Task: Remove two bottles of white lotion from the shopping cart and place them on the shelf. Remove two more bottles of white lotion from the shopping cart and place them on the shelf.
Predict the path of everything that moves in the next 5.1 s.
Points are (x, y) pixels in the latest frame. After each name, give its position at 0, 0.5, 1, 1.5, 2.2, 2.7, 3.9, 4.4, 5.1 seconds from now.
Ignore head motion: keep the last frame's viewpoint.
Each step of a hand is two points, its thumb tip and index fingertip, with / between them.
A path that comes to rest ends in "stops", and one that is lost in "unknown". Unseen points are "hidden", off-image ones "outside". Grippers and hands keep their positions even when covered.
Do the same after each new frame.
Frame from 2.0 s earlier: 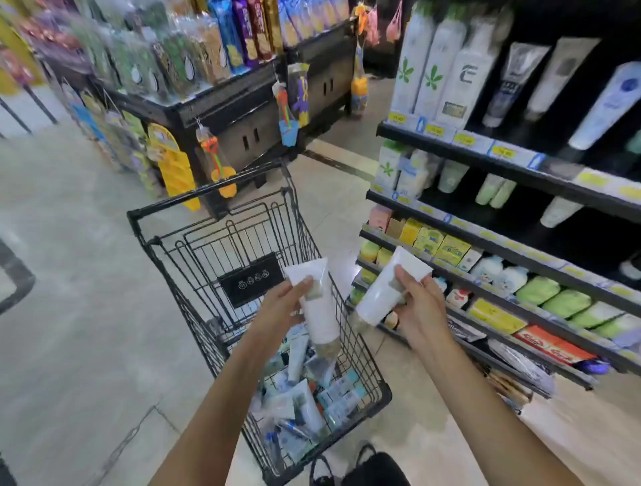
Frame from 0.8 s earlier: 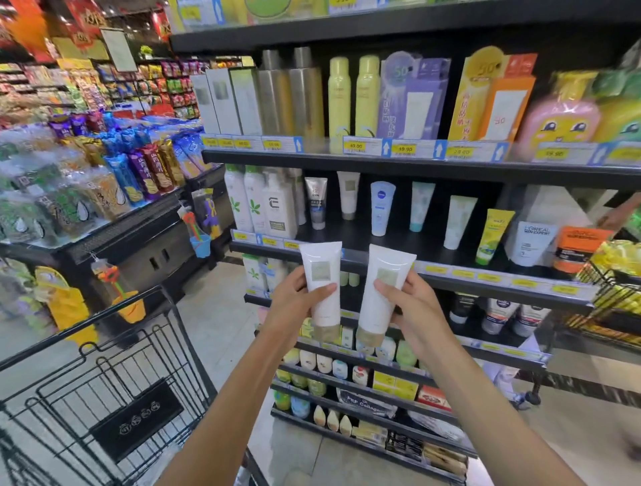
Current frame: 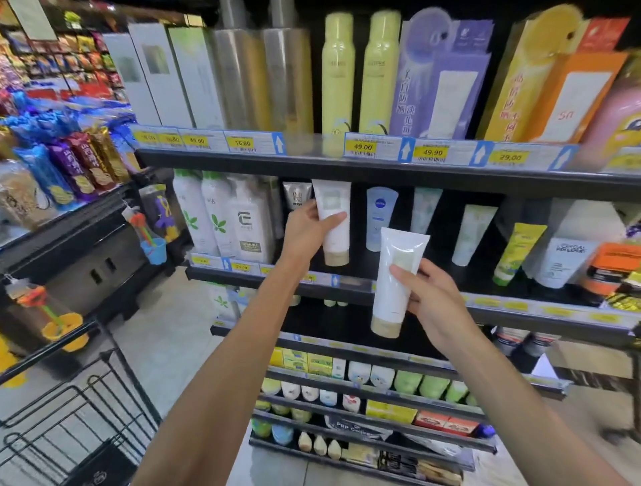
white lotion tube with gold cap: (335, 220) (333, 220) (333, 213) (333, 209) (333, 194) stops
white lotion tube with gold cap: (397, 282) (401, 276) (395, 275) (396, 264) (348, 226) (337, 238) (333, 226) stops
left hand: (343, 217)/(335, 204) (343, 226)/(328, 213) (341, 235)/(327, 222) (341, 234)/(324, 224) (302, 278)/(292, 272) (304, 277)/(294, 269) (303, 277)/(295, 270) (287, 289)/(276, 264) outside
right hand: (394, 268)/(394, 255) (398, 264)/(400, 252) (392, 265)/(394, 253) (392, 257)/(396, 242) (342, 224)/(351, 208) (328, 256)/(336, 231) (326, 248)/(333, 233) (330, 265)/(339, 250) outside/(168, 478)

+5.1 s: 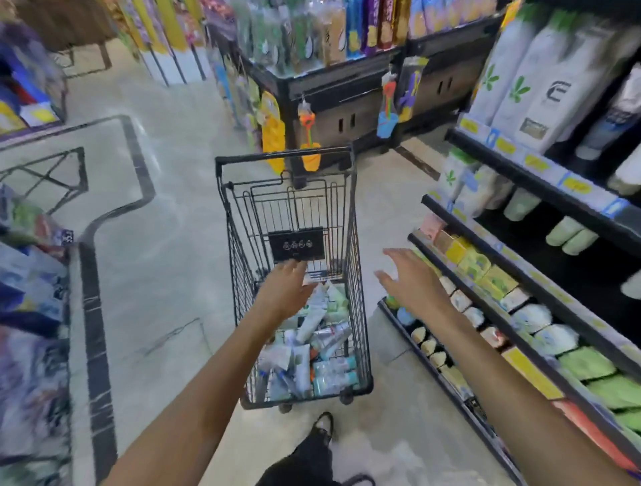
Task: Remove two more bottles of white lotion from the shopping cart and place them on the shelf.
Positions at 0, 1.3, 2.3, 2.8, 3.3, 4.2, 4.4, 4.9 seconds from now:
white lotion tube with gold cap: hidden (299, 353) (364, 252) (500, 285) outside outside outside outside
white lotion tube with white cap: hidden hidden (313, 242) (436, 247) (558, 273) (551, 197) (542, 194) (539, 197)
left hand: (315, 280)/(302, 261) (286, 364)/(284, 338) (315, 230)/(326, 233) (443, 225)/(453, 222) (580, 250)/(587, 245) (572, 201)/(571, 176) (559, 199)/(562, 173) (554, 202)/(558, 176)
right hand: (377, 270)/(386, 250) (296, 366)/(308, 360) (357, 254)/(366, 245) (489, 285)/(504, 273) outside outside outside outside

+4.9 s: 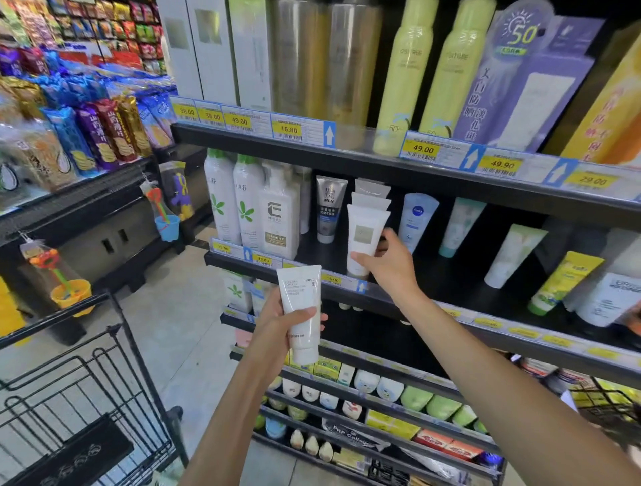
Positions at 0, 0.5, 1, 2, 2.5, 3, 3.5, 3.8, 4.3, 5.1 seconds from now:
white lotion tube with white cap: (301, 314) (298, 316) (293, 322) (371, 436) (392, 436) (402, 366) (410, 330) (407, 331) (415, 326) (410, 331)
left hand: (314, 315)/(306, 287) (311, 318)/(303, 289) (307, 324)/(298, 294) (389, 441)/(366, 396) (409, 441)/(386, 400) (416, 373)/(400, 344) (424, 336)/(409, 310) (417, 343)/(410, 313) (418, 342)/(415, 321) (398, 347)/(382, 321)
right hand: (353, 255)/(369, 237) (348, 262)/(367, 239) (350, 265)/(367, 243) (468, 419)/(480, 376) (457, 435)/(468, 403) (436, 389)/(448, 366) (434, 385)/(448, 369) (435, 385)/(448, 369) (435, 386)/(448, 370) (440, 386)/(448, 366)

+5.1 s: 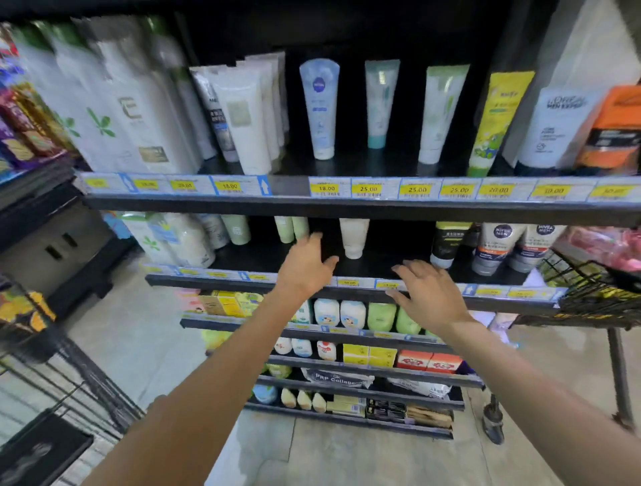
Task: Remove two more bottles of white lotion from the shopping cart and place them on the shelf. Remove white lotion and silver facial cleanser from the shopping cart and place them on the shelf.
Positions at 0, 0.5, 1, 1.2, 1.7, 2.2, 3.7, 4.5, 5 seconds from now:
white lotion tube with white cap: hidden hidden hidden hidden outside outside outside outside (346, 372)
silver Nivea facial cleanser tube: hidden hidden hidden outside outside outside outside outside (524, 417)
left hand: (336, 257)/(317, 236) (252, 344)/(228, 315) outside outside outside outside outside outside (386, 436)/(322, 350)
right hand: (389, 289)/(398, 268) (314, 329)/(318, 282) outside/(129, 458) outside outside outside outside outside outside/(484, 390)

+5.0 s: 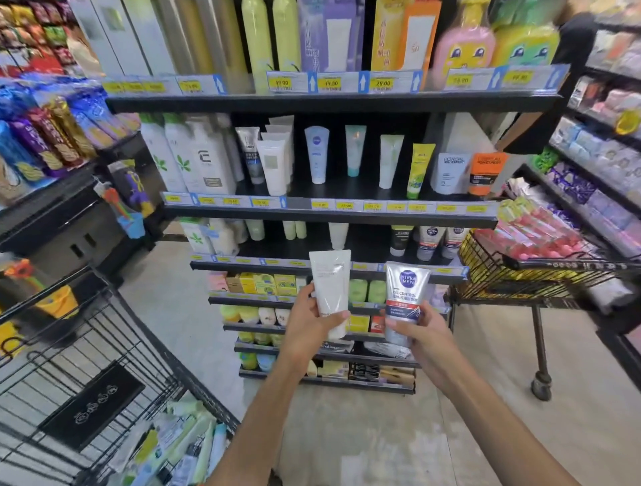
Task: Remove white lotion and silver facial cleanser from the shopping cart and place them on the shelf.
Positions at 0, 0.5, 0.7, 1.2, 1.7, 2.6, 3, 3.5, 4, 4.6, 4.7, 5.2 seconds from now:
white lotion tube with white cap: (332, 291) (322, 266) (324, 264) (330, 237) (337, 234) (337, 242) stops
silver Nivea facial cleanser tube: (404, 302) (390, 266) (388, 266) (390, 274) (396, 272) (446, 268) (498, 273) (506, 258) (484, 243) (461, 248) stops
left hand: (348, 314)/(320, 282) (335, 282)/(318, 263) (336, 280)/(321, 263) (340, 249)/(325, 236) (345, 253)/(329, 237) (357, 275)/(344, 258) (421, 277)/(410, 253) (437, 281)/(426, 264) (434, 278)/(424, 271) (435, 278)/(424, 270) stops
right hand: (385, 326)/(393, 298) (373, 284)/(385, 268) (375, 281)/(385, 267) (376, 288)/(388, 271) (382, 283)/(392, 268) (424, 283)/(439, 270) (472, 289)/(489, 272) (486, 275)/(496, 260) (466, 253)/(478, 240) (451, 260)/(458, 248) (451, 262)/(458, 249) (454, 263)/(464, 249)

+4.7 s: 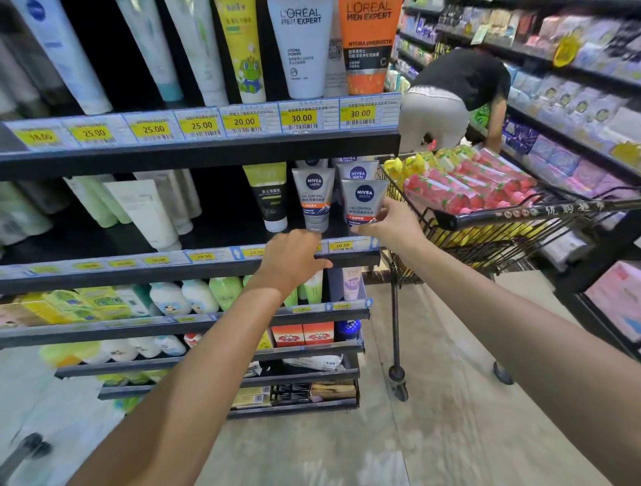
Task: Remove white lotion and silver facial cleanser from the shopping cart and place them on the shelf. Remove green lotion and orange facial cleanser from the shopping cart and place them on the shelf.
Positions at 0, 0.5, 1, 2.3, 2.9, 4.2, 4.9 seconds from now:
left hand: (330, 260)/(311, 246) (327, 260)/(309, 241) (241, 280)/(201, 252) outside outside outside unknown
right hand: (350, 228)/(362, 207) (352, 228)/(369, 205) (307, 259)/(321, 221) outside outside outside unknown

